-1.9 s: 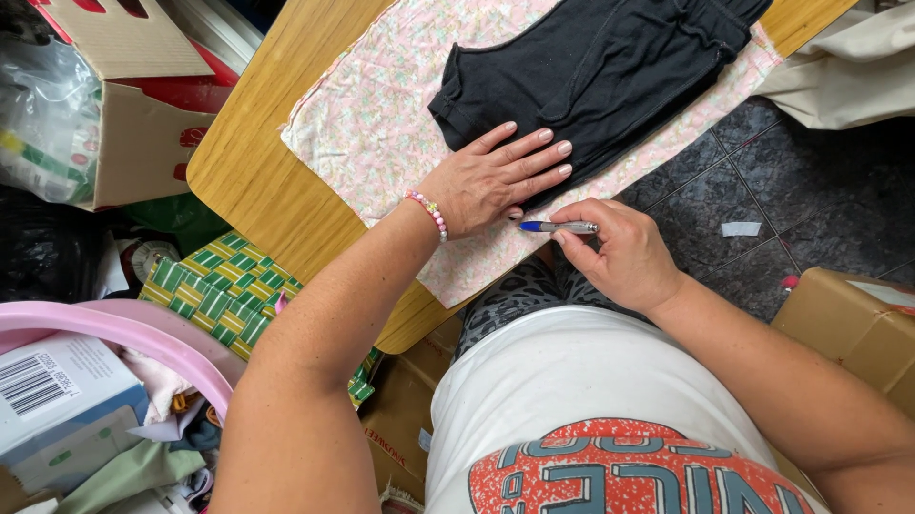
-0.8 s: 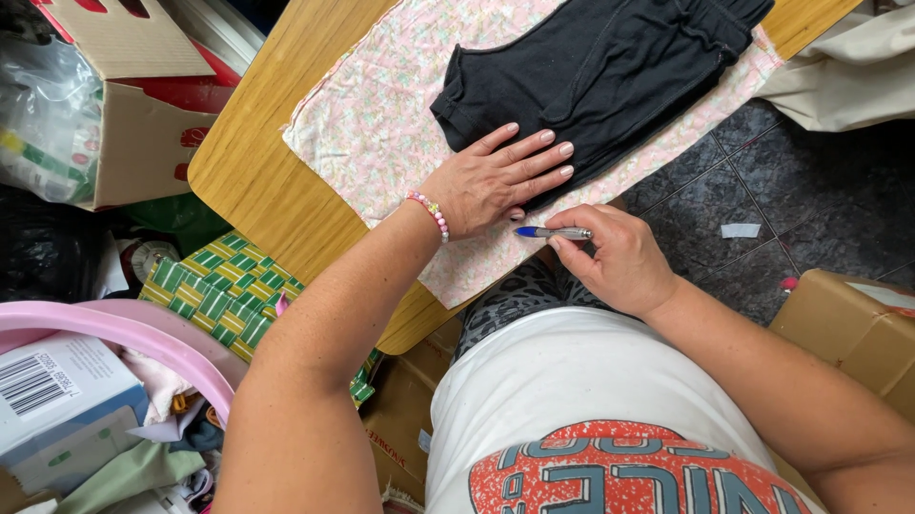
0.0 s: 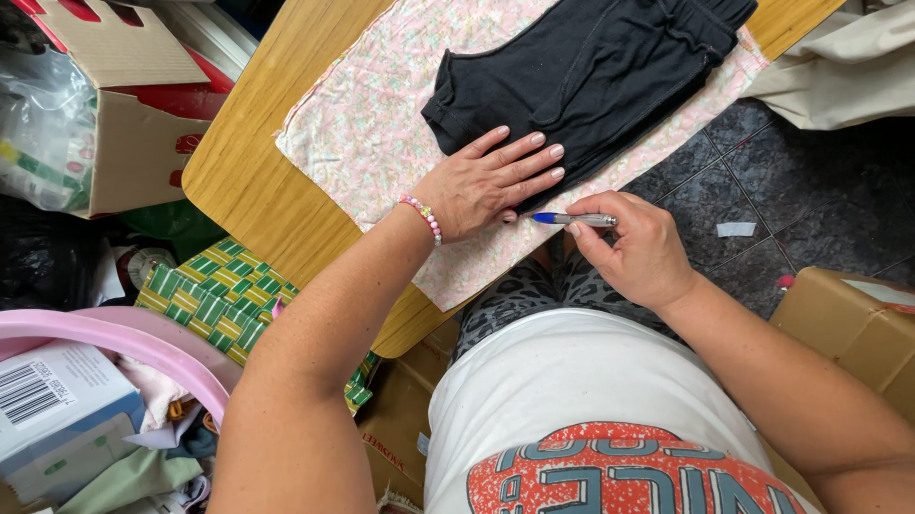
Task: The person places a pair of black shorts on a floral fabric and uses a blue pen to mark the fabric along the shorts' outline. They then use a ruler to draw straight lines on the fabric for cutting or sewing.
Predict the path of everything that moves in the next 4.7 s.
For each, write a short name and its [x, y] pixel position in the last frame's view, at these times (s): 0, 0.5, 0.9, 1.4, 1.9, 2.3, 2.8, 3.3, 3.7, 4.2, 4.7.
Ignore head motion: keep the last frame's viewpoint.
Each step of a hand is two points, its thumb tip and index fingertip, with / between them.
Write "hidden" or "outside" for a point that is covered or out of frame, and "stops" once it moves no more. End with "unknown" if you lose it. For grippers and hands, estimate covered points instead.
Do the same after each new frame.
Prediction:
blue and silver pen: [570, 218] [591, 207] [570, 221] [604, 218] [599, 243] [573, 242] [590, 231] [608, 219] [630, 206] [644, 197] [664, 184]
left hand: [523, 221]/[562, 173] [523, 224]/[562, 174] [522, 221]/[562, 174] [525, 225]/[563, 173] [531, 259]/[565, 180] stops
right hand: [572, 221]/[568, 209] [596, 210]/[593, 195] [573, 225]/[571, 212] [603, 218]/[596, 197] [578, 239]/[576, 226] [555, 236]/[554, 228] [571, 224]/[571, 216] [592, 212]/[591, 205] [611, 200]/[612, 193] [624, 192]/[624, 183] [648, 179]/[646, 167]

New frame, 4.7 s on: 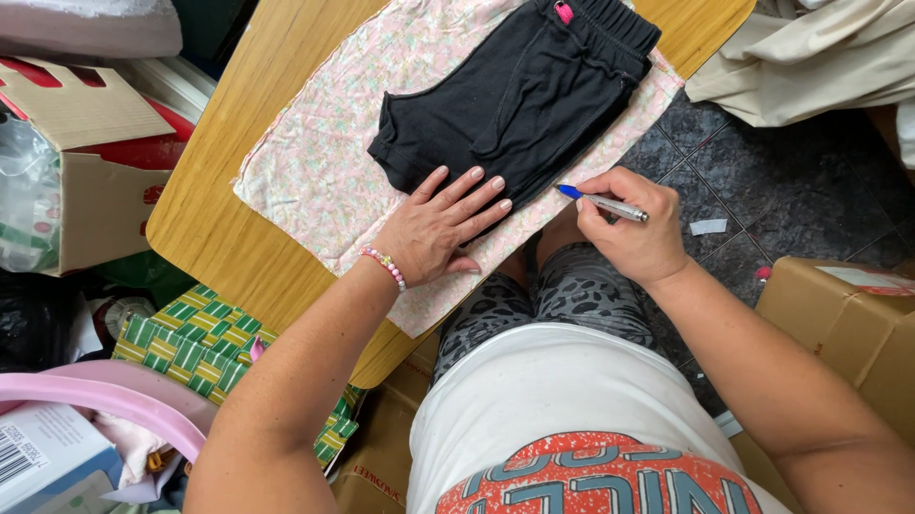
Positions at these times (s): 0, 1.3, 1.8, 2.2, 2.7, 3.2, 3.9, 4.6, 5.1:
blue and silver pen: [599, 201] [657, 150] [681, 129] [697, 114] [718, 90] [719, 86] [721, 79] [736, 59] [768, 52]
right hand: [584, 198]/[580, 188] [646, 150]/[638, 135] [669, 128]/[666, 114] [684, 111]/[681, 97] [706, 86]/[702, 69] [706, 85]/[700, 68] [708, 76]/[704, 58] [719, 54]/[716, 37] [742, 45]/[744, 38]

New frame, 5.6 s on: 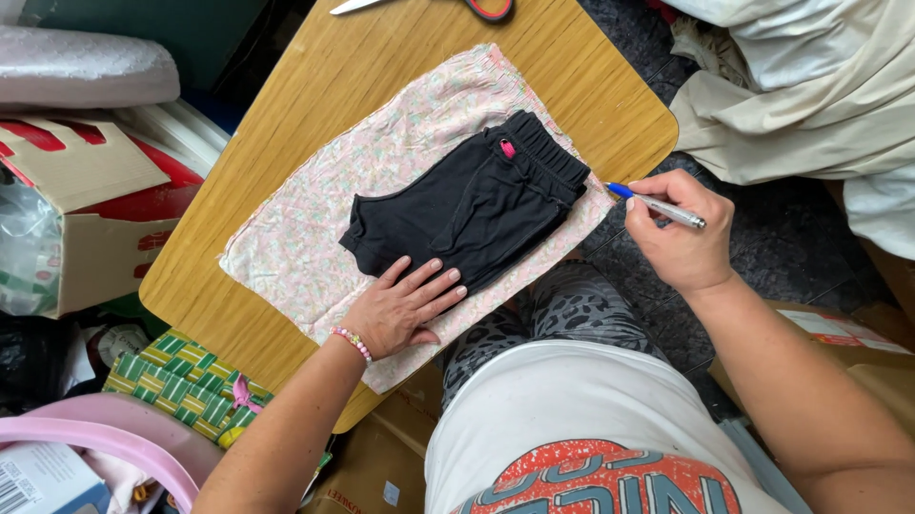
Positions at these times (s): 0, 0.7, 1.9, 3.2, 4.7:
blue and silver pen: [653, 204] [549, 146] [373, 175] [366, 179] [366, 190]
left hand: [441, 343]/[462, 291] [482, 334]/[467, 282] [479, 239]/[390, 209] stops
right hand: [639, 197]/[636, 190] [529, 153]/[537, 136] [366, 175]/[372, 167] [357, 179]/[365, 172] [364, 188]/[361, 185]

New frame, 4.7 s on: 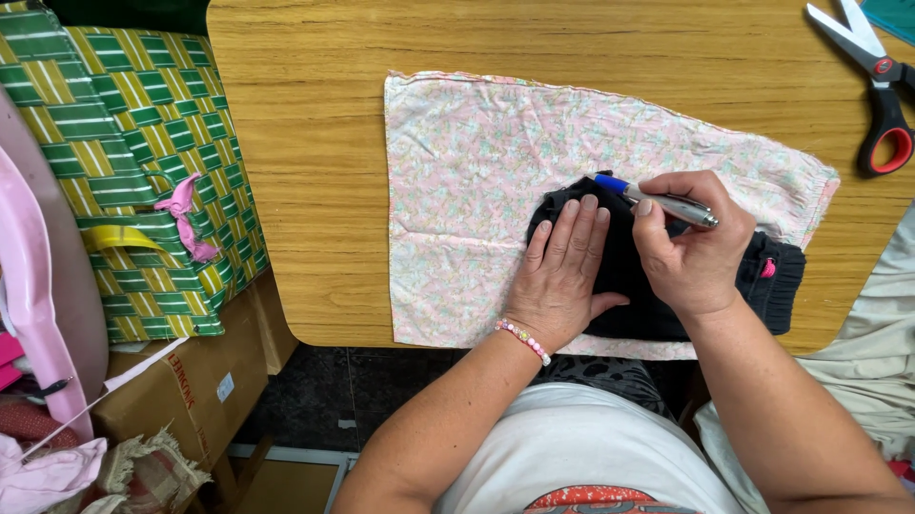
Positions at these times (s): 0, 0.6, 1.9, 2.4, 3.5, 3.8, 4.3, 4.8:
blue and silver pen: [652, 200] [670, 197] [616, 205] [608, 207] [596, 211] [716, 204] outside [830, 167]
translucent blue ruler: [894, 17] [894, 17] [894, 17] [894, 17] [894, 17] [894, 17] [892, 11] [745, 130]
left hand: [626, 299]/[603, 213] [625, 299]/[604, 214] [626, 305]/[604, 215] [628, 304]/[603, 217] [630, 302]/[602, 220] [616, 307]/[597, 218] [629, 306]/[610, 220] [539, 326]/[539, 293]
right hand: [653, 197]/[651, 191] [672, 193]/[670, 184] [610, 197]/[609, 191] [604, 200]/[603, 194] [590, 207]/[589, 199] [694, 213]/[685, 189] outside unknown

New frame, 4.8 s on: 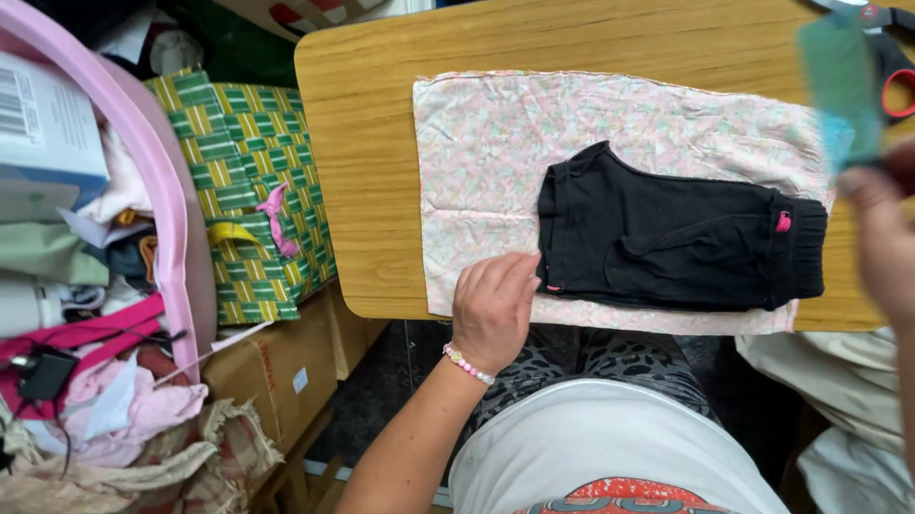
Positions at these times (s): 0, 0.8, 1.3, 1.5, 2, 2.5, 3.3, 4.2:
blue and silver pen: [852, 125] [564, 349] [583, 363] [617, 363] [619, 302] [619, 304] [585, 299] [614, 285]
translucent blue ruler: [756, 108] [524, 295] [539, 308] [547, 312] [539, 279] [527, 282] [514, 306] [535, 274]
left hand: [544, 280]/[542, 249] [512, 259]/[514, 246] [524, 258]/[531, 252] [523, 268]/[531, 259] [488, 268]/[489, 258] [478, 271]/[480, 261] [493, 297]/[506, 282] [509, 262]/[514, 254]

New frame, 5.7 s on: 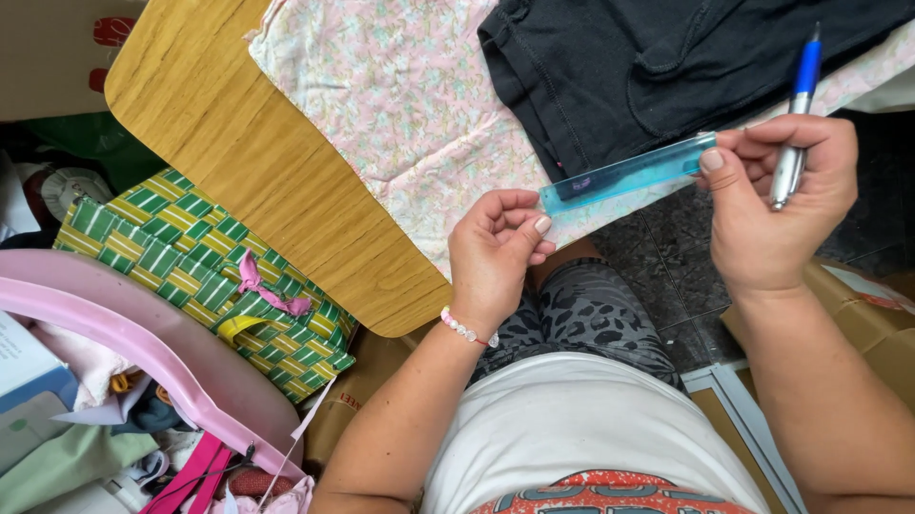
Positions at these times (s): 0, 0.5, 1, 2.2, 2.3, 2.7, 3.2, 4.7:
blue and silver pen: [796, 119] [861, 108] [842, 103] [825, 93] [825, 93] [811, 165] [779, 193] [620, 274]
translucent blue ruler: [629, 174] [663, 154] [652, 151] [645, 147] [645, 147] [634, 211] [622, 230] [542, 265]
left hand: [546, 217]/[539, 200] [558, 200]/[562, 191] [561, 198]/[565, 188] [560, 199]/[564, 190] [560, 199]/[564, 190] [547, 236]/[550, 239] [541, 264]/[545, 261] [516, 236]/[510, 212]
right hand: [709, 144]/[761, 136] [754, 123]/[817, 118] [741, 116]/[792, 112] [727, 109]/[767, 102] [726, 108]/[764, 101] [711, 191]/[770, 175] [690, 207]/[734, 205] [561, 312]/[583, 293]

